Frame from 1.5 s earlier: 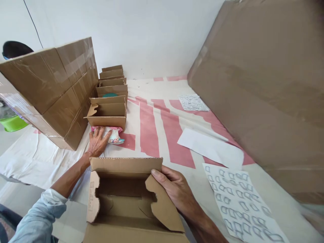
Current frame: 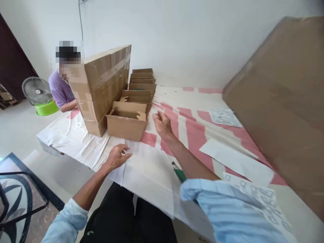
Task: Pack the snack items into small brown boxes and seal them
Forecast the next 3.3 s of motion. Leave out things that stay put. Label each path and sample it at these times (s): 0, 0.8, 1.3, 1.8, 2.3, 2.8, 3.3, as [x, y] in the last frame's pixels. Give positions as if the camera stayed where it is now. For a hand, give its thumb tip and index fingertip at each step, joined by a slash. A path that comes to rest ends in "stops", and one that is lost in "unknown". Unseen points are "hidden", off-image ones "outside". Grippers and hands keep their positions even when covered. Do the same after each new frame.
open small brown cardboard box: [127, 122] [129, 117] [127, 113] [124, 121] stops
left hand: [130, 154]/[129, 151] [130, 129]/[129, 135] [131, 133]/[129, 132] [146, 191]/[148, 193] [128, 199]/[133, 186] [122, 211]/[128, 193] [128, 215]/[132, 202]
right hand: [152, 112]/[150, 113] [185, 184]/[186, 178] [187, 182]/[185, 173] [185, 182]/[184, 172] [182, 186]/[183, 176] [181, 197]/[187, 187] [181, 201]/[187, 191]

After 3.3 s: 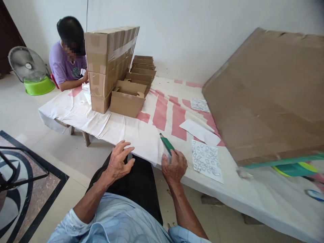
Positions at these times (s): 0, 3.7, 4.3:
left hand: [132, 159]/[135, 150] [208, 231]/[184, 223] [120, 136]/[118, 131]
right hand: [165, 155]/[169, 149] [166, 146]/[167, 142] [167, 147]/[168, 143]

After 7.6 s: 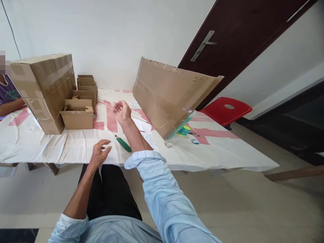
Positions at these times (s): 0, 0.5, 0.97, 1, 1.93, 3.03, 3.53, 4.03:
left hand: [110, 146]/[111, 143] [133, 155]/[132, 149] [133, 164]/[138, 158] [132, 165]/[137, 156] [139, 155]/[132, 159] unknown
right hand: [121, 99]/[119, 102] [117, 103]/[118, 105] [123, 98]/[124, 99] [124, 97]/[125, 98] [126, 90]/[126, 92] [113, 109]/[112, 113] [85, 183]/[83, 174] [71, 222]/[73, 224]

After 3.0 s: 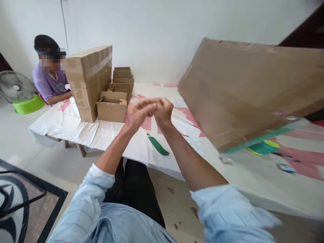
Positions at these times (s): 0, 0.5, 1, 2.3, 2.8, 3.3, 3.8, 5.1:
right hand: [152, 100]/[150, 105] [111, 167]/[110, 159] [97, 193]/[99, 195] [88, 177]/[91, 176] [105, 180]/[104, 184] unknown

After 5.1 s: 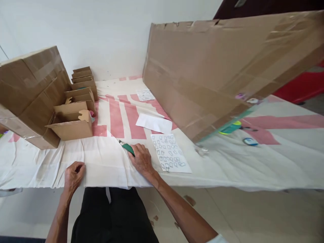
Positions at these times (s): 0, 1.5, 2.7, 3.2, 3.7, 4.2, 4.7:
taped small brown cardboard box: hidden hidden hidden [18, 176] [18, 176] [50, 175] [81, 173]
left hand: [84, 166]/[85, 166] [93, 158]/[94, 156] [93, 157]/[93, 154] [93, 169]/[95, 166] [30, 181]/[22, 178] unknown
right hand: [130, 152]/[130, 149] [140, 138]/[139, 134] [129, 147]/[129, 143] [130, 154]/[129, 151] stops

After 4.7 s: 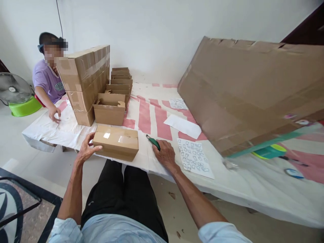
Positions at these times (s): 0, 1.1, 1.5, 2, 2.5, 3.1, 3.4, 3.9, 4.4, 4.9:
taped small brown cardboard box: [116, 142] [128, 144] [125, 144] [131, 144] [131, 144] [138, 142] [133, 139] [139, 135] stops
small white sticker: hidden hidden [121, 142] [131, 143] [131, 144] [138, 130] [181, 126] [218, 168] [200, 165] [198, 167]
left hand: [102, 146]/[97, 133] [118, 160]/[112, 134] [125, 162]/[118, 134] [131, 162]/[131, 132] [131, 161]/[132, 132] [130, 159]/[131, 131] [126, 154]/[126, 128] [127, 144]/[129, 122] [129, 145]/[132, 121] [131, 146]/[129, 124]
right hand: [155, 145]/[154, 142] [153, 144]/[148, 139] [152, 135]/[150, 132] [132, 142]/[135, 146] [133, 140]/[137, 149] [140, 129]/[144, 134] [184, 125]/[181, 130] [220, 169]/[216, 172] [203, 166]/[196, 167] [200, 167]/[195, 170]

